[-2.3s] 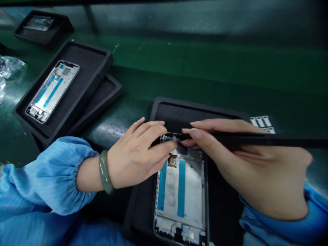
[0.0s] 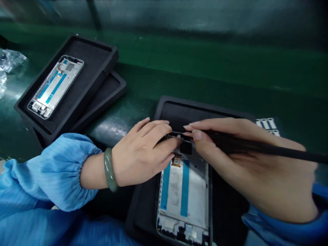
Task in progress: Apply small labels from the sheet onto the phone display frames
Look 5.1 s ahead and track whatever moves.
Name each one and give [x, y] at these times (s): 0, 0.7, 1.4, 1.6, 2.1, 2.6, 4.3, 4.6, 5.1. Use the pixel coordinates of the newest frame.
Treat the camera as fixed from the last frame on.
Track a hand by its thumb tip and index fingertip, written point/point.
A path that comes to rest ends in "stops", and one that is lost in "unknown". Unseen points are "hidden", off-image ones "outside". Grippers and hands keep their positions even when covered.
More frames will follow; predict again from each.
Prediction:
black tweezers: [251, 146] [249, 136] [252, 129] [253, 129] [252, 135] [260, 130] hidden outside outside
left hand: [174, 150]/[179, 141] [175, 153]/[180, 141] [177, 154]/[181, 143] [182, 157]/[180, 142] [181, 160]/[180, 142] [179, 157]/[179, 143] [203, 72]/[189, 77] [232, 86]/[214, 66] outside/[277, 240]
right hand: [193, 132]/[191, 126] [193, 129]/[192, 122] [191, 123]/[190, 114] [204, 120]/[204, 111] [194, 126]/[190, 121] [195, 124]/[193, 121] unknown

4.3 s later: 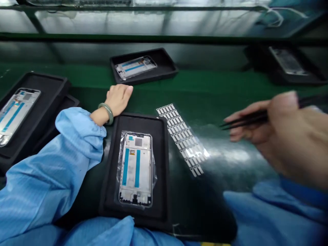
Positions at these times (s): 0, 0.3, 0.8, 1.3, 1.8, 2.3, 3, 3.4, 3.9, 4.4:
black tweezers: hidden [261, 176] [246, 174] [249, 178] [198, 156] [172, 124] [162, 128] [162, 127] [163, 131] [168, 127]
small white label: hidden hidden hidden hidden [147, 158] [141, 132] [134, 137] stops
left hand: [132, 88]/[130, 91] [142, 94]/[137, 83] [200, 207]/[200, 181] [186, 170]/[182, 170] [143, 162]/[144, 164] [134, 157]/[131, 140] [133, 159]/[130, 144] [133, 159]/[131, 143] [132, 156]/[135, 140] [133, 157]/[137, 143]

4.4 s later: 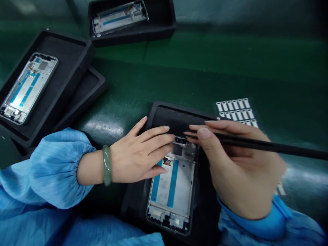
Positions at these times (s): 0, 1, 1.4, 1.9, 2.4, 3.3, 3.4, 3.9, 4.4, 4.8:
black tweezers: [249, 143] [247, 144] [238, 141] [237, 141] [242, 142] [238, 144] [237, 144] [237, 143] [236, 137] [238, 143]
right hand: [196, 130]/[203, 122] [190, 133]/[195, 126] [185, 133]/[189, 126] [185, 132]/[189, 126] [186, 133]/[190, 126] [184, 133]/[187, 126] [183, 133]/[186, 126] [183, 134]/[186, 124] [182, 132]/[182, 122] [182, 134]/[185, 125]

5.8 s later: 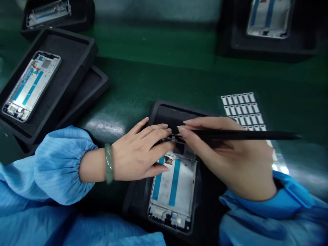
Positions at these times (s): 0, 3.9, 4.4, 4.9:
black tweezers: [236, 135] [228, 169] hidden hidden
black foam tray with phone frame: [177, 172] [167, 161] [312, 37] [256, 25]
black foam tray with phone frame: [269, 22] [269, 22] outside [179, 161]
left hand: [168, 166]/[174, 144] [180, 79]/[190, 50] [176, 52]/[176, 45] [162, 211]/[159, 205]
right hand: [183, 129]/[186, 124] [214, 163]/[224, 176] outside unknown

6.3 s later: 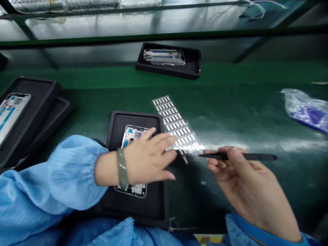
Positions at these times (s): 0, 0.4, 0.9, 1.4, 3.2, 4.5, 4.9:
black tweezers: [238, 156] [178, 136] [159, 138] [166, 138] [176, 128] [154, 128] [158, 128]
small white label: hidden [145, 135] [128, 134] [135, 130] [148, 123] hidden [125, 137]
left hand: [170, 175]/[174, 152] [130, 159]/[127, 141] [131, 161]/[128, 142] [128, 132]/[130, 132] unknown
right hand: [228, 147]/[219, 150] [161, 130]/[166, 131] [139, 133]/[145, 136] [146, 131]/[153, 134] [158, 121]/[165, 125] [134, 133]/[135, 128] [137, 133]/[141, 129]

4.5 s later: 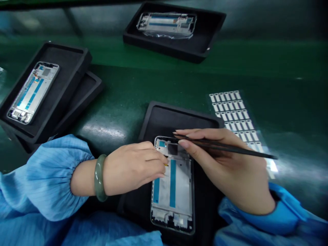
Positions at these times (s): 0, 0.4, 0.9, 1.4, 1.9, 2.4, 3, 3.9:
black tweezers: [225, 147] [243, 152] [238, 157] [237, 141] [230, 143] [229, 144] [232, 148] [227, 141]
small white label: hidden [167, 145] [165, 153] [173, 140] [169, 141] [168, 140] stops
left hand: [167, 173]/[163, 173] [166, 164]/[165, 165] [164, 158]/[162, 160] [169, 165]/[163, 152] [168, 165]/[160, 148] [167, 165]/[160, 148] [163, 159]/[168, 145] [164, 160]/[168, 143]
right hand: [181, 141]/[185, 136] [191, 146]/[198, 141] [188, 153]/[196, 147] [197, 132]/[200, 136] [188, 135]/[193, 140] [186, 135]/[192, 140] [191, 136]/[197, 137] [183, 136]/[187, 132]

